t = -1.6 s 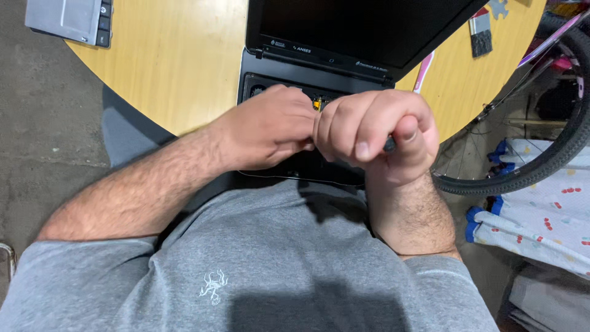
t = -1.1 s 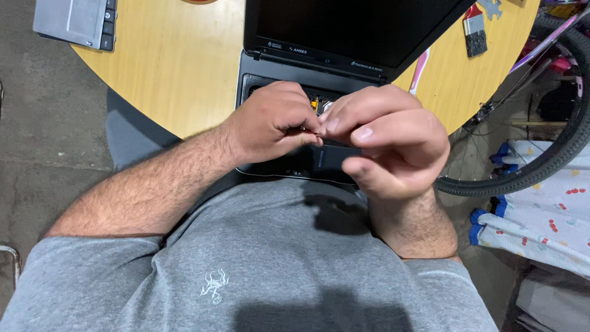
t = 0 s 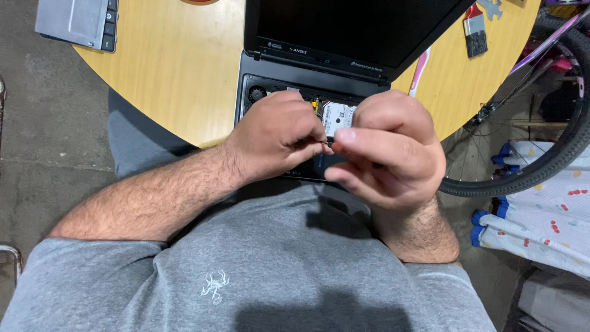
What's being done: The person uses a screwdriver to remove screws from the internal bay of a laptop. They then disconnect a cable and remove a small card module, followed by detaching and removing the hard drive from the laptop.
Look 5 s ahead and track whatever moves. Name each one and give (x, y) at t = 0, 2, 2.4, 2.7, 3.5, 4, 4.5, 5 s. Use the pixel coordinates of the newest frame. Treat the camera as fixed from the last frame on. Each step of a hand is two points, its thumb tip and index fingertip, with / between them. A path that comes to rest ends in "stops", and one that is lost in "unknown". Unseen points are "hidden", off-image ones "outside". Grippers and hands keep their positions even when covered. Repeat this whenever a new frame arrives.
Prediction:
orange-handled screwdriver: (337, 146) (436, 158) (452, 156) (436, 138) (370, 91) (333, 68) (376, 63) (383, 62)
right hand: (331, 174)/(345, 139) (465, 170)/(530, 159) (482, 167)/(545, 157) (465, 152)/(533, 139) (384, 107)/(427, 78) (341, 96)/(350, 47) (383, 61)/(380, 51) (400, 37)/(361, 81)

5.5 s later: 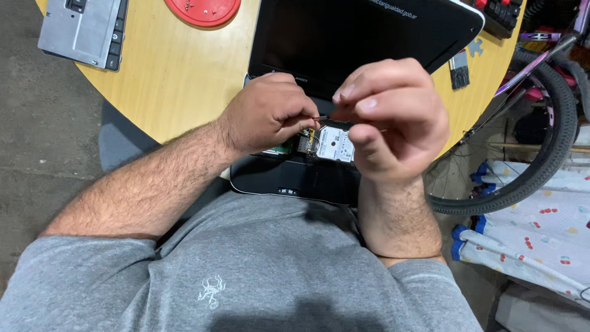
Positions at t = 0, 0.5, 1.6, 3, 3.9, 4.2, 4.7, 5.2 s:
orange-handled screwdriver: (341, 114) (335, 121) (341, 131) (369, 131) (353, 114) (349, 114) (353, 118) (404, 132)
left hand: (321, 120)/(314, 120) (311, 121)/(323, 121) (321, 127)/(312, 125) (261, 73)/(264, 73) (266, 83)/(270, 82) (266, 84)/(272, 84) (268, 86)/(274, 86) (283, 108)/(288, 101)
right hand: (362, 136)/(368, 105) (360, 139)/(356, 113) (328, 143)/(354, 113) (375, 136)/(416, 107) (373, 125)/(386, 97) (366, 119)/(384, 100) (363, 121)/(373, 99) (422, 136)/(476, 127)

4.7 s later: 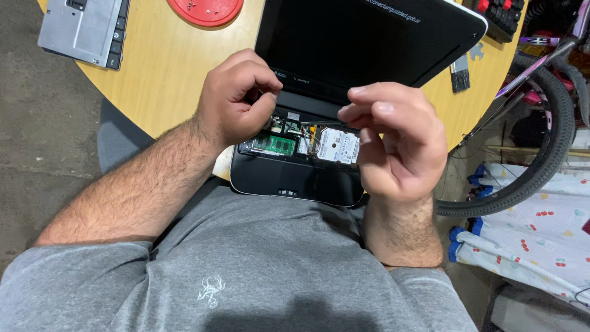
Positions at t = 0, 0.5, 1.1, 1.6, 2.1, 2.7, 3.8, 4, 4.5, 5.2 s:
orange-handled screwdriver: (358, 122) (409, 137) (366, 131) (362, 128) (338, 118) (347, 118) (349, 126) (349, 126) (383, 128) (415, 151)
left hand: (271, 88)/(277, 88) (286, 110)/(291, 103) (283, 105)/(290, 103) (283, 105)/(289, 104) (286, 108)/(293, 103) (309, 122)/(320, 124) (310, 127)/(328, 128) (327, 129)/(317, 125) (301, 101)/(298, 102) (308, 120)/(301, 117)
right hand: (367, 125)/(379, 103) (427, 141)/(483, 133) (376, 130)/(399, 114) (375, 130)/(397, 116) (346, 123)/(359, 118) (367, 140)/(374, 96) (344, 136)/(367, 91) (342, 136)/(365, 88) (383, 133)/(410, 92) (439, 164)/(477, 137)

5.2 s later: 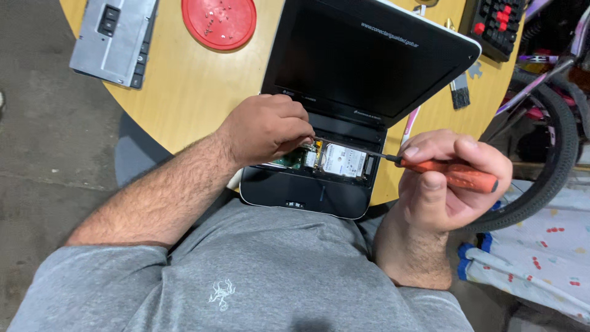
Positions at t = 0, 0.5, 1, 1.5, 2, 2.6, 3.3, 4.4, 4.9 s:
orange-handled screwdriver: (411, 164) (444, 194) (442, 192) (397, 181) (294, 168) (234, 161) (273, 157) (235, 166) (239, 166)
left hand: (312, 135)/(305, 132) (216, 19)/(211, 17) (227, 70)/(233, 72) (243, 122)/(258, 116) (239, 128)/(254, 121) (241, 133)/(253, 129) (257, 161)/(267, 158) (265, 167)/(257, 164) (262, 163)/(260, 164)
right hand: (434, 176)/(468, 151) (473, 211)/(499, 189) (471, 209)/(499, 182) (417, 199)/(502, 188) (300, 193)/(330, 166) (251, 204)/(247, 157) (276, 161)/(271, 155) (254, 188)/(243, 167) (251, 187)/(243, 165)

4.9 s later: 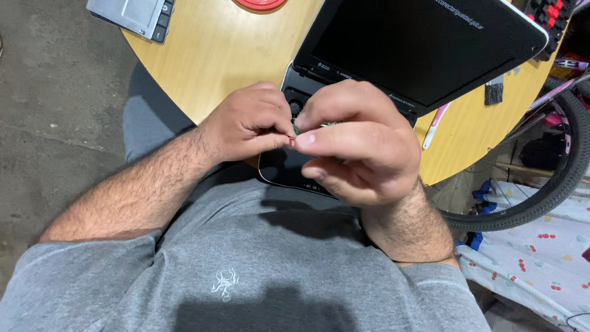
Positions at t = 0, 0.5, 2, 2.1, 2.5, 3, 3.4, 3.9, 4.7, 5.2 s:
orange-handled screwdriver: (295, 141) (316, 139) (409, 151) (406, 153) (455, 172) (461, 175) (410, 125) (369, 100) (359, 90) (313, 84)
left hand: (296, 141)/(293, 142) (277, 115)/(283, 113) (298, 138)/(305, 126) (298, 133)/(301, 128) (273, 39)/(268, 41) (272, 1)/outside (277, 89)/(293, 82) (281, 96)/(289, 92) (282, 97)/(289, 84) (281, 96)/(289, 82)
right hand: (306, 166)/(301, 141) (347, 150)/(328, 136) (433, 160)/(513, 160) (431, 162)/(508, 161) (472, 183)/(554, 188) (476, 184)/(548, 188) (418, 140)/(478, 127) (384, 105)/(421, 82) (386, 98)/(398, 70) (402, 72)/(393, 58)

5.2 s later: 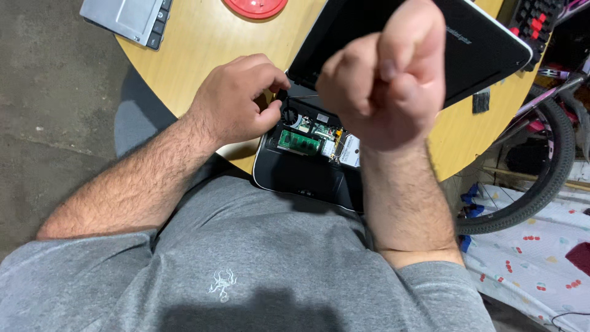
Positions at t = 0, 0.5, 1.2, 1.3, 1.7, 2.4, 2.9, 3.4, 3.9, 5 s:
orange-handled screwdriver: (312, 96) (353, 104) (337, 89) (339, 89) (336, 80) (400, 111) (366, 108) (368, 108) (361, 107) (362, 105)
left hand: (277, 103)/(285, 89) (297, 97)/(293, 105) (307, 98)/(304, 90) (305, 97)/(307, 94) (312, 104)/(291, 93) (280, 89)/(300, 79) (272, 76)/(293, 75) (269, 79)/(294, 77) (271, 80)/(294, 79) (269, 88)/(297, 86)
right hand: (399, 88)/(390, 72) (384, 80)/(329, 104) (370, 79)/(353, 63) (364, 80)/(347, 59) (337, 85)/(347, 54) (423, 116)/(471, 88) (384, 110)/(416, 89) (390, 115)/(421, 91) (381, 113)/(408, 88) (369, 96)/(406, 79)

